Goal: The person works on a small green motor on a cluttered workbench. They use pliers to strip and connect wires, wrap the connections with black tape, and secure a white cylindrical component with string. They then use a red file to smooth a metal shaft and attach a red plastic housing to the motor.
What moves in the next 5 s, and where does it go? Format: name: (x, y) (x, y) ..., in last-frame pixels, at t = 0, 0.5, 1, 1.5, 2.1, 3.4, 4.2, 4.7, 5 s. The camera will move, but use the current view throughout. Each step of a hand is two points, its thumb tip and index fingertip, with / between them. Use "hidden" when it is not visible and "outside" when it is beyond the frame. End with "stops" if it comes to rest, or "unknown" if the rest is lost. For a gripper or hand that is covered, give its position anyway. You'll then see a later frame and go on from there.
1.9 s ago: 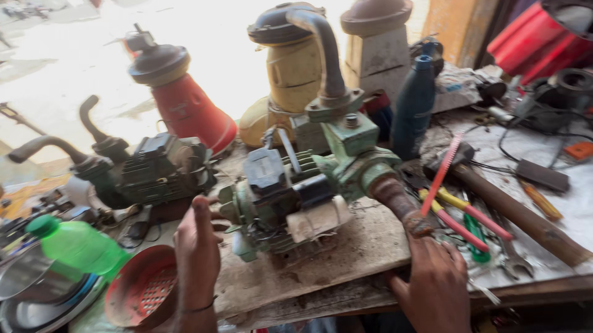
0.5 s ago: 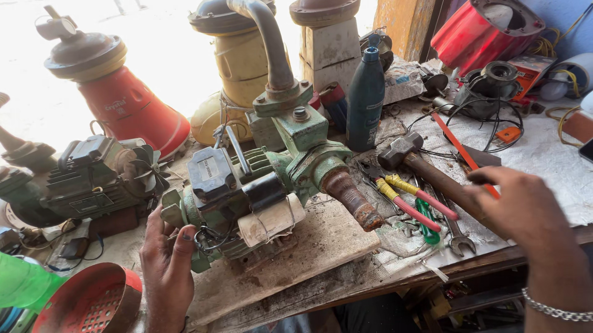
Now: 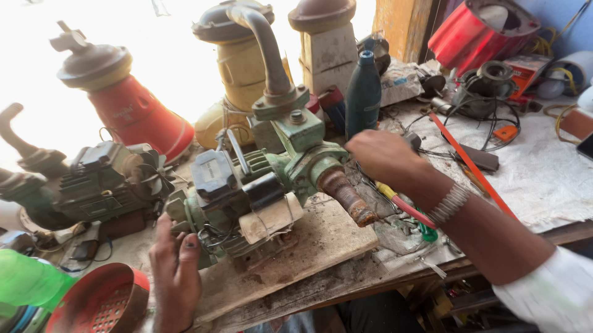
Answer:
wooden-handled hammer: (412, 142) (412, 142) (412, 142) (412, 142) (412, 142) (426, 174) (445, 169) (478, 163) (477, 162)
left hand: (192, 234)/(187, 209) (210, 235)/(197, 203) (221, 233)/(192, 203) (231, 226)/(206, 192) (234, 222)/(214, 193) (207, 244)/(190, 213) (197, 242)/(186, 212) stops
right hand: (358, 154)/(351, 152) (328, 156)/(329, 154) (386, 176)/(384, 168) (364, 251)/(361, 231) (357, 245)/(365, 224) (431, 200)/(453, 180) (454, 181)/(468, 180) (501, 155)/(515, 160) (474, 179)/(506, 183)

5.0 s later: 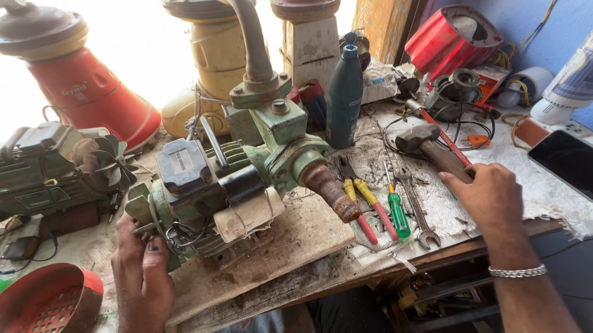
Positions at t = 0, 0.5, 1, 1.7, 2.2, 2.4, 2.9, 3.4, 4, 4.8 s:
wooden-handled hammer: (447, 163) (442, 163) (407, 181) (412, 186) (412, 186) (412, 186) (412, 186) (412, 186) (405, 182) (438, 165)
left hand: (156, 239)/(152, 209) (164, 236)/(155, 205) (161, 239)/(155, 206) (160, 239)/(150, 207) (163, 241)/(144, 209) (160, 242)/(145, 207) (314, 280)/(305, 258) (279, 282)/(277, 267) (257, 272)/(254, 269) (150, 284)/(155, 293)
right hand: (439, 179)/(465, 183) (440, 180)/(467, 180) (415, 198)/(433, 181) (356, 141)/(363, 132) (358, 137)/(365, 130) (368, 141)/(367, 133) (335, 261)/(336, 248) (324, 250)/(308, 228) (389, 203)/(395, 181) (434, 172)/(447, 167)

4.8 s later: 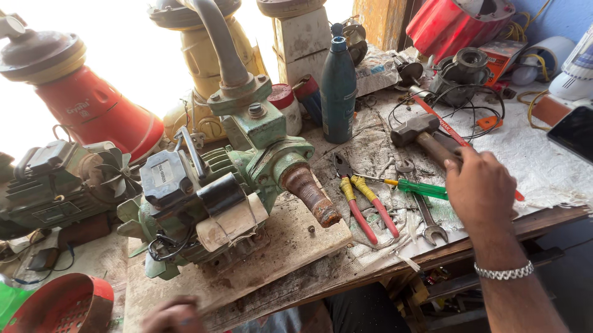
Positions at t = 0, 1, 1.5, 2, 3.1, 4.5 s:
wooden-handled hammer: (443, 155) (407, 131) stops
green-handled screwdriver: (415, 188) (434, 161) (440, 185) stops
red and yellow pliers: (359, 192) (359, 192) (354, 185) (349, 182) (427, 167) (427, 167)
left hand: (166, 287)/(172, 295) (125, 261)/(129, 271) (120, 260)/(125, 273) (126, 258)/(130, 269) (131, 257)/(127, 261) (315, 276)/(309, 269)
right hand: (446, 161)/(460, 154) (434, 168)/(444, 154) (351, 215)/(367, 195) (356, 205)/(366, 166) (367, 175)/(370, 172) (333, 271)/(326, 263)

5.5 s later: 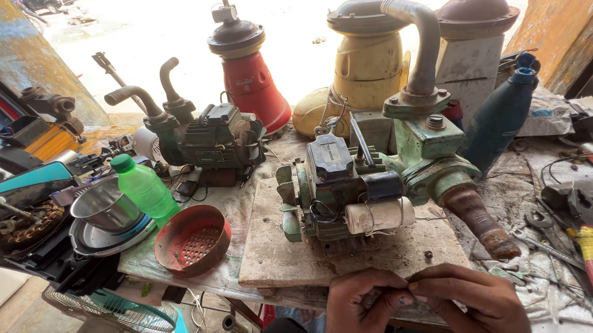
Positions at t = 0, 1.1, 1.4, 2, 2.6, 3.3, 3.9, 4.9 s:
red perforated fan cover: (193, 240) (193, 240) (193, 240) (193, 240) (193, 240) (221, 229) (221, 213) (286, 203)
small screw with washer: (408, 286) (407, 282) (404, 284) (403, 287) (434, 267) (471, 249) (479, 250) (483, 251)
left hand: (402, 290)/(403, 286) (400, 287)/(399, 278) (400, 288)/(395, 280) (402, 289)/(400, 285) (226, 255)/(157, 246) (211, 232)/(198, 232) (258, 216)/(207, 197) (305, 226)/(278, 153)
right hand: (426, 297)/(417, 289) (419, 294)/(417, 278) (419, 296)/(419, 284) (410, 307)/(412, 292) (447, 278)/(447, 268) (476, 255)/(484, 245) (478, 254)/(487, 239) (486, 262)/(495, 244)

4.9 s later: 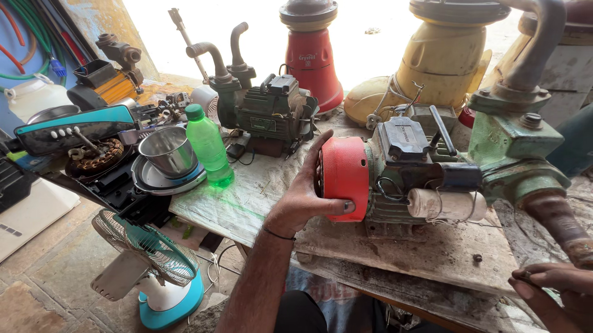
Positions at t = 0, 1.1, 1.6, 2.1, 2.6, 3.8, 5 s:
red perforated fan cover: (342, 179) (325, 180) (318, 173) (308, 179) (298, 193) (348, 176) (347, 176)
small screw with washer: (519, 275) (525, 278) (528, 279) (530, 280) (535, 283) (539, 280) (548, 280)
left hand: (345, 207)/(329, 133) (321, 203)/(319, 136) (308, 172)/(323, 147) (299, 200)/(297, 134) (283, 233)/(286, 146) (338, 214)/(334, 129) (339, 211)/(332, 129)
right hand: (519, 286)/(535, 270) (531, 294)/(546, 278) (533, 294)/(552, 279) (537, 297)/(557, 290) (539, 297)/(561, 288) (545, 294)/(566, 284) (548, 295)/(564, 292)

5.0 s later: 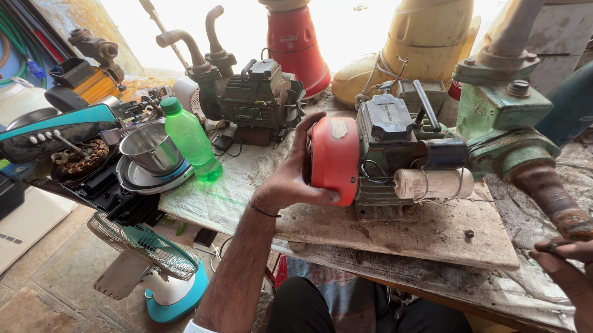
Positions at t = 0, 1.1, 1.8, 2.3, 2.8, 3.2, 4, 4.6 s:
red perforated fan cover: (335, 160) (317, 147) (310, 142) (290, 135) (272, 134) (303, 145) (340, 148) (355, 149)
small screw with washer: (543, 248) hidden hidden hidden (590, 266) outside (461, 212) (379, 185)
left hand: (331, 196)/(319, 112) (322, 164)/(311, 91) (316, 159)/(300, 92) (292, 166)/(283, 104) (278, 171)/(264, 106) (310, 183)/(294, 94) (345, 183)/(327, 98) (356, 189)/(334, 100)
right hand: (543, 262)/(559, 258) (573, 271)/outside (584, 271)/outside (584, 266)/outside (574, 280)/outside (567, 273)/(592, 262) unknown

